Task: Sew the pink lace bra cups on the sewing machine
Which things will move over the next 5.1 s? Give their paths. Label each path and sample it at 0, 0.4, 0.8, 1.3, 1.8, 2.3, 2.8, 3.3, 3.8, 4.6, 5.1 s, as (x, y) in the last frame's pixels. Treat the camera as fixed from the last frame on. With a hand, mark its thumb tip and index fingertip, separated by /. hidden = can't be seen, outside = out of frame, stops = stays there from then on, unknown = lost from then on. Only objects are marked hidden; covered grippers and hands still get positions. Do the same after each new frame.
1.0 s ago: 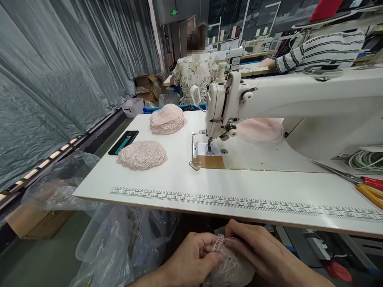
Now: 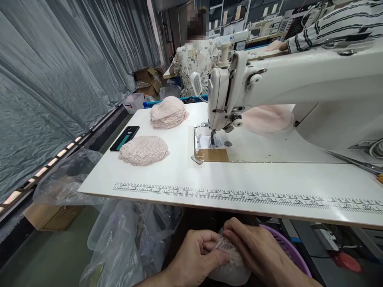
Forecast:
pink lace bra cup: (230, 261) (230, 263) (220, 268) (207, 264) (219, 247) (223, 254) (217, 260) (216, 266) (216, 264) (221, 261) (222, 265)
left hand: (235, 256)/(233, 253) (232, 255)/(226, 255) (222, 269)/(223, 265) (205, 260)/(195, 270) (202, 260)/(211, 242) (205, 242)/(213, 252) (215, 263)/(211, 263) outside/(205, 270) (218, 273)/(211, 266) (207, 258)/(215, 260) (209, 279)/(217, 256)
right hand: (226, 231)/(232, 246) (226, 234)/(230, 247) (231, 258)/(225, 247) (216, 250)/(209, 241) (227, 245)/(221, 248) (232, 239)/(234, 254) (227, 266)/(228, 265) (225, 264)/(229, 272) (219, 258)/(230, 272) (230, 251)/(238, 263) (231, 262)/(233, 261)

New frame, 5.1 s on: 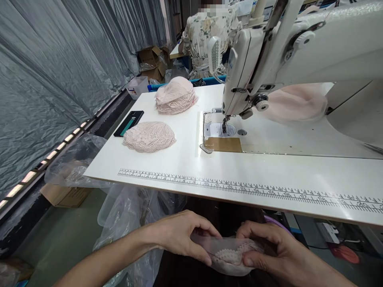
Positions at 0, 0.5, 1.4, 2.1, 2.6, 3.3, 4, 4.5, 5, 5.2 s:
pink lace bra cup: (229, 255) (230, 255) (223, 259) (221, 251) (222, 249) (220, 248) (215, 248) stops
left hand: (216, 268)/(223, 246) (223, 273)/(221, 247) (212, 263)/(222, 257) (209, 256)/(213, 248) (214, 261)/(216, 248) (209, 250)/(216, 249) (200, 246)/(211, 246) (211, 270)/(214, 253) (215, 259)/(215, 254) (212, 256)/(215, 254)
right hand: (239, 254)/(240, 253) (241, 261)/(236, 250) (239, 257)/(243, 261) (235, 249)/(249, 258) (227, 255)/(235, 259) (229, 246)/(235, 250) (227, 243)/(236, 252) (223, 245)/(231, 252) (226, 252)/(231, 255) (226, 251)/(235, 258)

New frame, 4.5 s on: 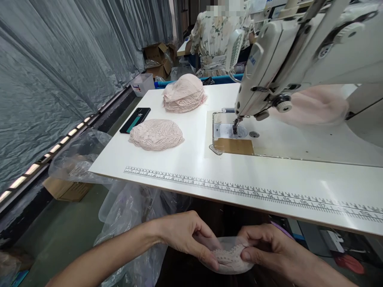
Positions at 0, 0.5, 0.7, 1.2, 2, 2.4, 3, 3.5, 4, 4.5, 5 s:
pink lace bra cup: (229, 255) (228, 257) (228, 257) (231, 256) (230, 258) (231, 257) (233, 256) (236, 257) (235, 257) (236, 262) (234, 263)
left hand: (225, 280)/(225, 259) (227, 267)/(226, 261) (223, 263)/(226, 261) (234, 265)/(225, 262) (238, 267)/(222, 264) (237, 266)/(232, 261) (225, 256)/(230, 257) (230, 268)/(233, 265) (226, 262)/(229, 261) (225, 262)/(231, 264) (220, 262)/(227, 260)
right hand: (236, 252)/(243, 260) (238, 260)/(242, 263) (239, 259)/(247, 267) (238, 273)/(241, 263) (236, 257)/(241, 265) (237, 258)/(246, 270) (243, 253)/(257, 265) (244, 257)/(254, 263) (248, 261)/(246, 262) (248, 258)/(255, 266) (249, 258)/(257, 268)

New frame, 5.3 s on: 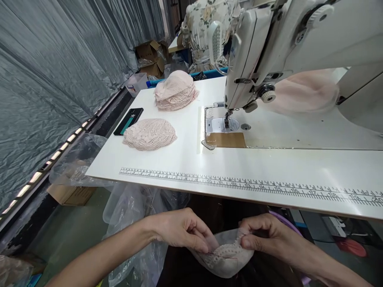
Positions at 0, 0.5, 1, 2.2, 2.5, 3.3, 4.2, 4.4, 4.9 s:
pink lace bra cup: (226, 253) (227, 252) (227, 254) (224, 254) (224, 254) (225, 253) (232, 258) stops
left hand: (215, 256)/(220, 252) (224, 261)/(226, 254) (216, 262)/(222, 258) (227, 266)/(212, 261) (229, 262)/(213, 263) (207, 257)/(227, 256) (233, 268)/(232, 264) (232, 268)/(229, 264) (229, 269)/(226, 264)
right hand: (238, 246)/(246, 252) (237, 251)/(241, 256) (238, 260)/(243, 258) (233, 256)/(240, 257) (230, 252)/(240, 261) (229, 254)/(243, 255) (235, 258)/(246, 265) (236, 256)/(248, 266) (240, 263)/(242, 264)

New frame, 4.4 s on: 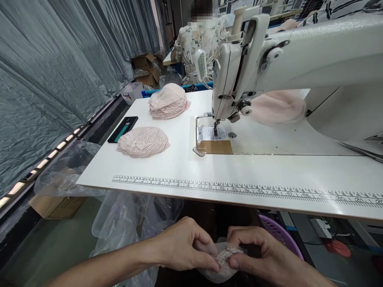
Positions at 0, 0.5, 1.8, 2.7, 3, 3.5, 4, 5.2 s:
left hand: (221, 271)/(219, 268) (219, 272)/(216, 268) (225, 277)/(216, 268) (211, 271)/(214, 262) (211, 269)/(219, 267) (224, 274)/(224, 268) (210, 265)/(216, 262) (220, 274)/(220, 264)
right hand: (224, 258)/(236, 267) (228, 265)/(231, 266) (229, 258)/(233, 262) (233, 249)/(245, 264) (235, 256)/(244, 268) (231, 271)/(233, 270) (242, 254)/(255, 263) (235, 263)/(240, 267)

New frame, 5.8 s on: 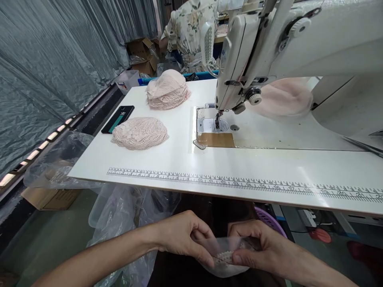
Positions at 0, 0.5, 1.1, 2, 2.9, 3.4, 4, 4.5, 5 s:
pink lace bra cup: (226, 257) (224, 255) (224, 256) (222, 253) (222, 255) (223, 255) (217, 247) (214, 247) (213, 253)
left hand: (223, 278)/(221, 259) (231, 271)/(218, 259) (228, 269)/(219, 258) (227, 275)/(221, 261) (227, 273)/(225, 258) (221, 268)/(224, 254) (211, 247)/(217, 244) (205, 258)/(211, 247) outside/(213, 257)
right hand: (228, 259)/(235, 262) (226, 255)/(235, 259) (227, 260)/(233, 260) (222, 253)/(235, 258) (224, 256)/(240, 256) (228, 250)/(242, 250) (223, 238)/(239, 245) (221, 237)/(235, 243) (216, 245)/(233, 250)

